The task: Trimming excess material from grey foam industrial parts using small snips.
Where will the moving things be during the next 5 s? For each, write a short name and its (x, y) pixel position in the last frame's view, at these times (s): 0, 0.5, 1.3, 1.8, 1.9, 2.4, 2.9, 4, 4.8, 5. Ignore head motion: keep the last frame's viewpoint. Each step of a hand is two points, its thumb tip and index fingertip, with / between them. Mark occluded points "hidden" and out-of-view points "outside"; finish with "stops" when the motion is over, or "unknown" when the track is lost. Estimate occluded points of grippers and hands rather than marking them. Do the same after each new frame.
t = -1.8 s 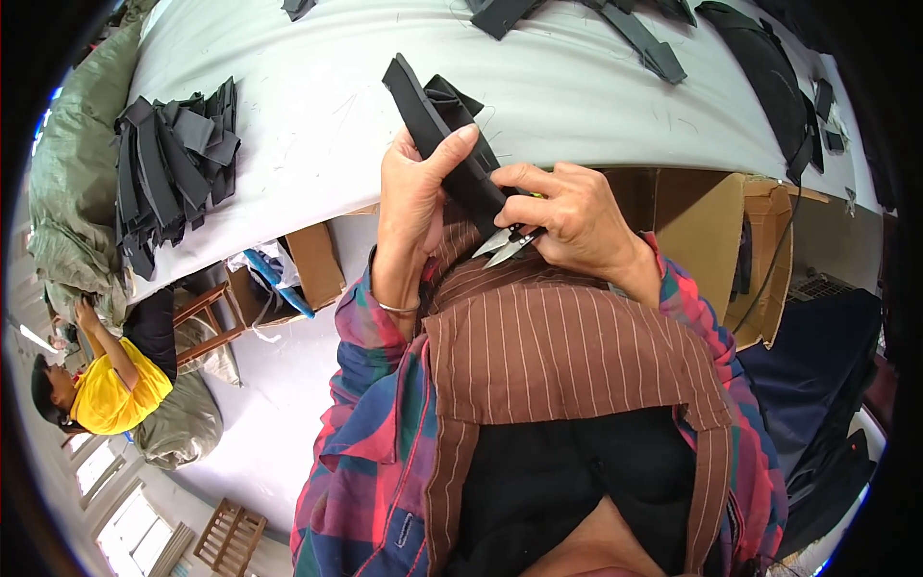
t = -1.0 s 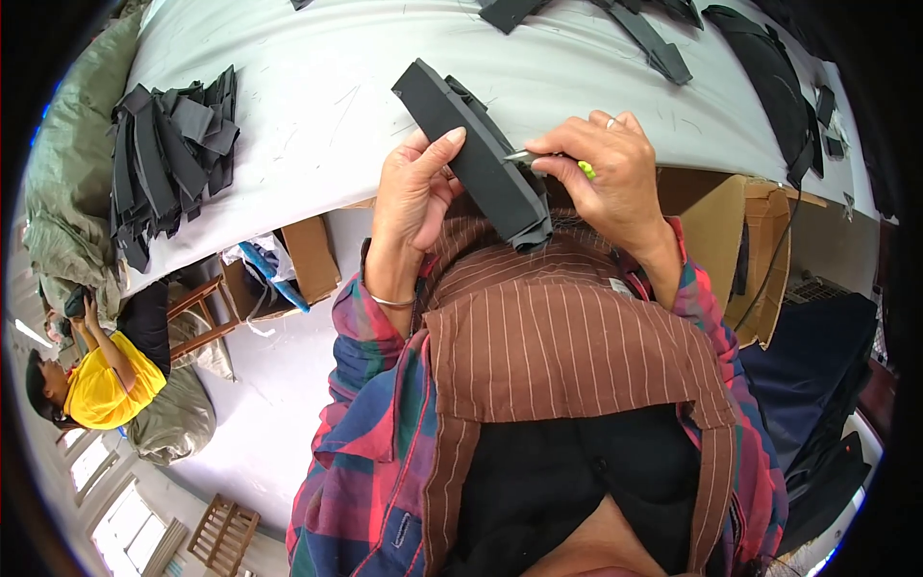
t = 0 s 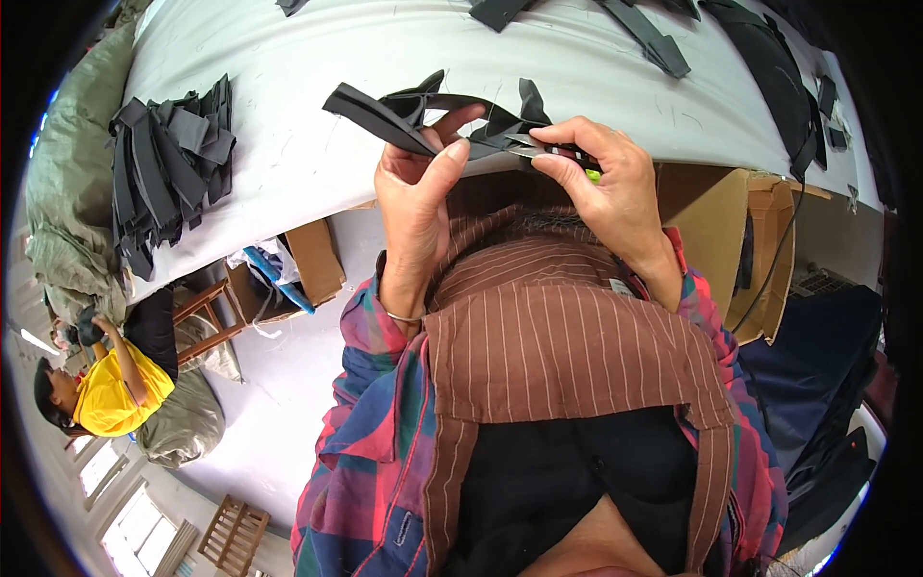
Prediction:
dark grey fabric strap piece: (425, 123) (427, 124) (445, 133) (481, 154) (487, 169) (475, 195) (481, 227) (496, 229) (500, 241) (498, 245)
small snips with neon yellow cord: (545, 150) (547, 155) (529, 120) (517, 98) (504, 95) (546, 104) (581, 134) (536, 205) (525, 217) (526, 219)
left hand: (467, 146)/(445, 154) (472, 157)/(450, 154) (494, 167)/(467, 121) (475, 138)/(435, 99) (492, 152)/(462, 99) (481, 185)/(485, 128) (490, 224)/(503, 165) (503, 227)/(486, 159) (513, 261)/(504, 182) (511, 267)/(507, 192)
right hand: (537, 159)/(546, 142) (539, 160)/(550, 151) (518, 152)/(518, 149) (513, 99)/(507, 87) (502, 93)/(502, 87) (551, 110)/(533, 97) (581, 137)/(569, 127) (541, 208)/(532, 194) (533, 217)/(527, 205) (530, 215)/(526, 206)

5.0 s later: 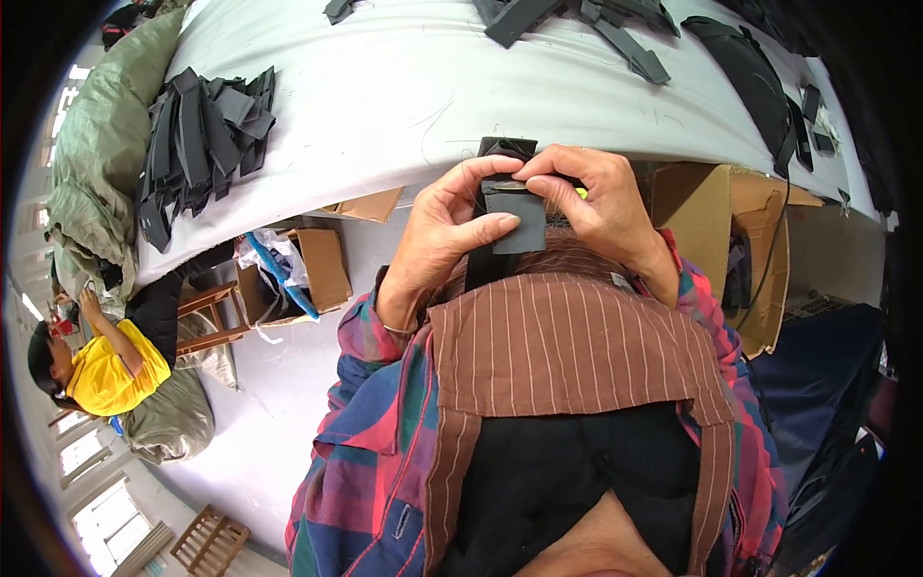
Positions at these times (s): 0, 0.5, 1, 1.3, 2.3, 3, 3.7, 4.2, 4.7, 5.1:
dark grey fabric strap piece: (505, 206) (481, 191) (479, 188) (472, 187) (474, 133) (495, 119) (486, 90) (502, 89) (485, 85) (486, 88)
small snips with neon yellow cord: (529, 186) (527, 193) (536, 143) (521, 155) (519, 117) (549, 88) (544, 40) (534, 47) (549, 83) (545, 87)
left hand: (516, 222)/(514, 164) (475, 167)/(487, 150) (465, 178)/(489, 149) (483, 172)/(483, 172) (501, 131)/(483, 102) (516, 104)/(504, 82) (486, 79)/(500, 74) (509, 92)/(510, 89) (488, 73)/(493, 73) (491, 80)/(498, 79)
right hand: (533, 182)/(529, 176) (536, 192)/(525, 183) (540, 140)/(529, 131) (538, 148)/(528, 146) (503, 125)/(506, 128) (533, 99)/(534, 103) (535, 48)/(528, 67) (523, 60)/(514, 71) (545, 86)/(542, 78) (542, 94)/(544, 85)

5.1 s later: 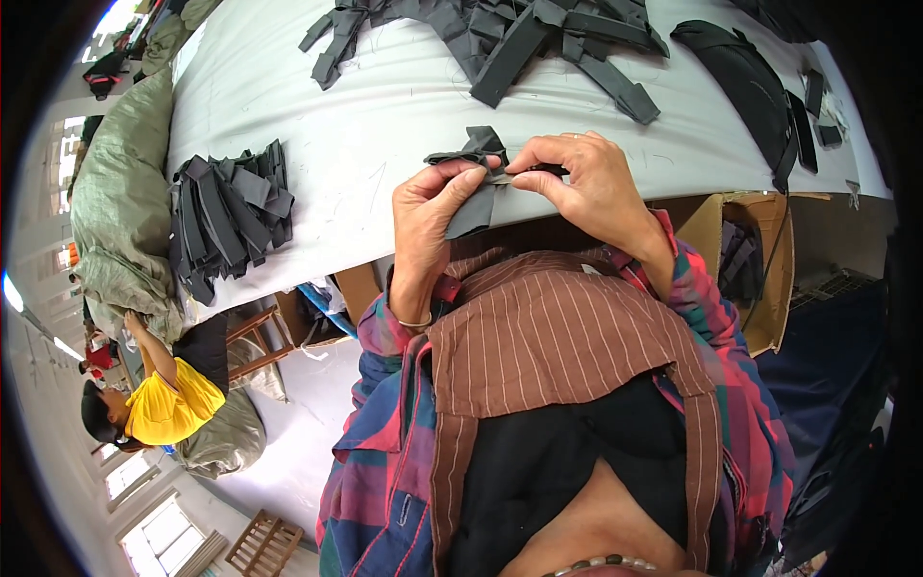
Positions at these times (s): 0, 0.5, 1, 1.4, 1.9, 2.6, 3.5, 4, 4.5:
dark grey fabric strap piece: (473, 180) (496, 188) (485, 187) (476, 187) (489, 168) (481, 176) (454, 153) (447, 152) (441, 153)
small snips with neon yellow cord: (526, 173) (519, 147) (504, 128) (518, 149) (536, 135) (530, 172) (508, 160) (515, 158) (517, 158)
left hand: (477, 174)/(483, 167) (512, 201)/(511, 197) (465, 160)/(481, 169) (454, 158)/(471, 173) (469, 164)/(481, 167) (463, 162)/(476, 169) (455, 186)/(445, 164) stops
right hand: (524, 182)/(525, 169) (508, 158)/(508, 146) (488, 142)/(492, 148) (502, 155)/(497, 136) (516, 140)/(522, 127) (512, 184)/(501, 172) (504, 167)/(506, 155) (510, 166)/(513, 155) (513, 167)/(518, 155)

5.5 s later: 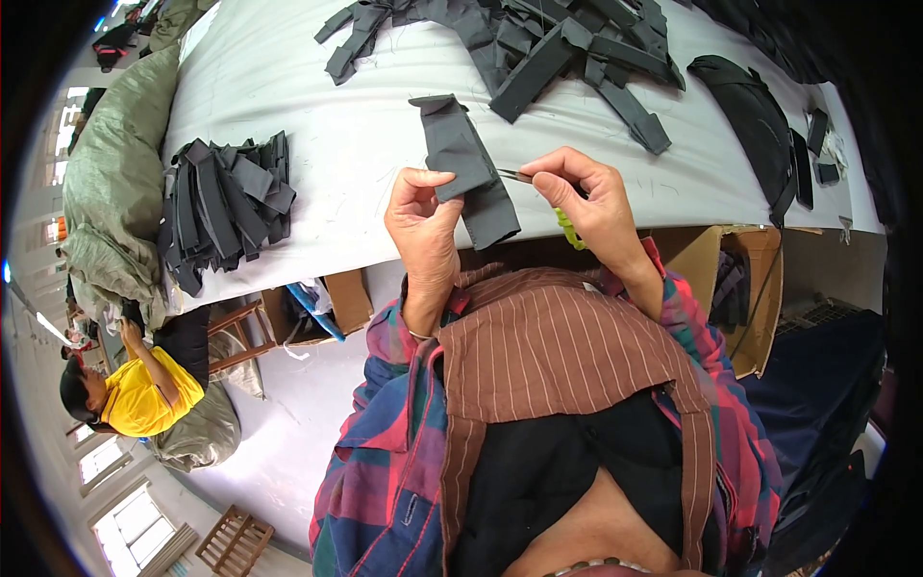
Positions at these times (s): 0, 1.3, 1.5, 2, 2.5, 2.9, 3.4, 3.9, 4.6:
dark grey fabric strap piece: (466, 167) (490, 209) (495, 217) (488, 213) (476, 165) (480, 171) (484, 168) (491, 162) (510, 173)
small snips with neon yellow cord: (537, 179) (553, 169) (545, 173) (543, 170) (533, 183) (527, 193) (522, 212) (559, 174) (527, 170)
left hand: (463, 196)/(445, 178) (464, 176)/(486, 173) (473, 178)/(497, 178) (466, 174)/(490, 175) (474, 191)/(470, 180) (482, 201)/(475, 188) (468, 183)/(458, 167) (483, 185)/(478, 168) (509, 203)/(500, 177)
right hand: (533, 180)/(525, 179) (545, 182)/(545, 158) (533, 186)/(532, 162) (536, 179)/(536, 157) (530, 194)/(525, 174) (520, 202)/(521, 189) (513, 217)/(507, 202) (537, 193)/(540, 169) (519, 174)/(528, 166)

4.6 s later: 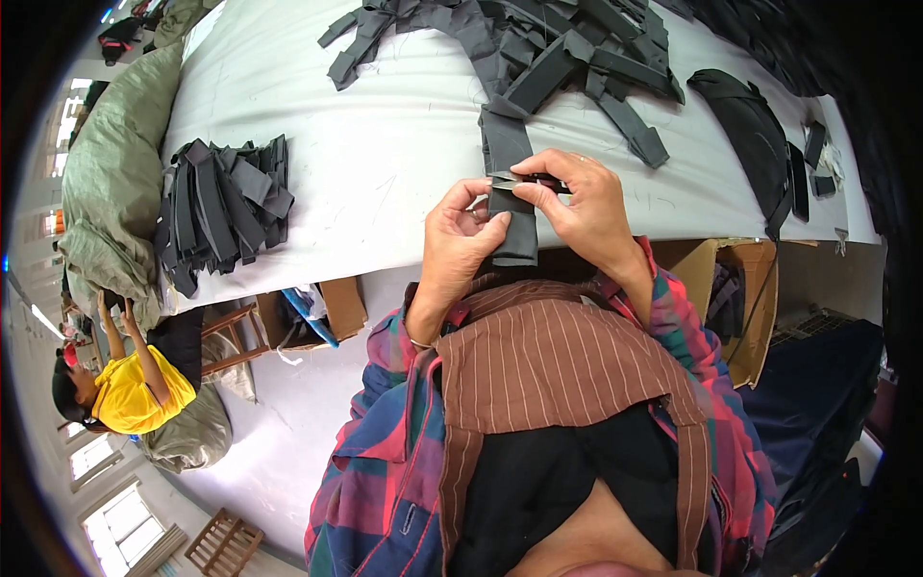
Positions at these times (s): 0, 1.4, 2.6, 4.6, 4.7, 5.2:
dark grey fabric strap piece: (509, 185) (508, 181) (489, 159) (489, 191) (495, 192) (482, 179)
small snips with neon yellow cord: (526, 182) (551, 179) (537, 106) (522, 198) (511, 210) (572, 161)
left hand: (508, 215)/(499, 188) (501, 225)/(494, 196) (473, 239)/(491, 207) (486, 229)/(482, 191) (489, 230)/(484, 191) (486, 221)/(477, 177)
right hand: (519, 186)/(528, 178) (526, 183)/(531, 172) (512, 106)/(519, 94) (501, 208)/(503, 186) (503, 215)/(491, 192) (543, 166)/(540, 184)

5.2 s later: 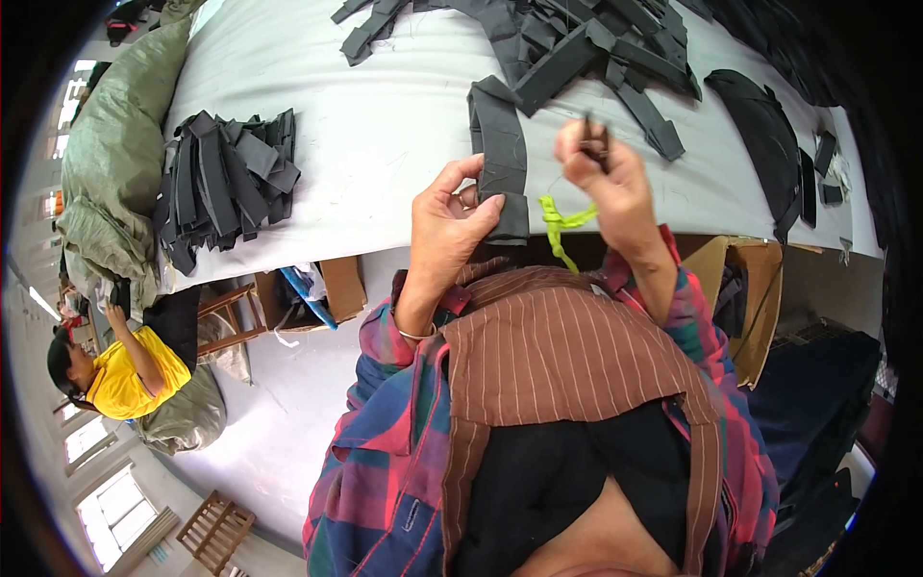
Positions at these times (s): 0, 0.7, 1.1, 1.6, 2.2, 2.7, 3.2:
small snips with neon yellow cord: (594, 144) (585, 149) (540, 173) (527, 192) (573, 161) (535, 187) (561, 169)
left hand: (502, 201)/(493, 157) (505, 201)/(493, 156) (507, 200)/(496, 156) (507, 201)/(495, 158) (504, 201)/(489, 164) (487, 181)/(484, 154) (486, 175)/(478, 148)
right hand: (564, 147)/(560, 165) (546, 165)/(553, 176) (530, 187)/(529, 160) (528, 198)/(509, 176) (549, 165)/(535, 135) (505, 219)/(515, 170) (537, 181)/(531, 178)

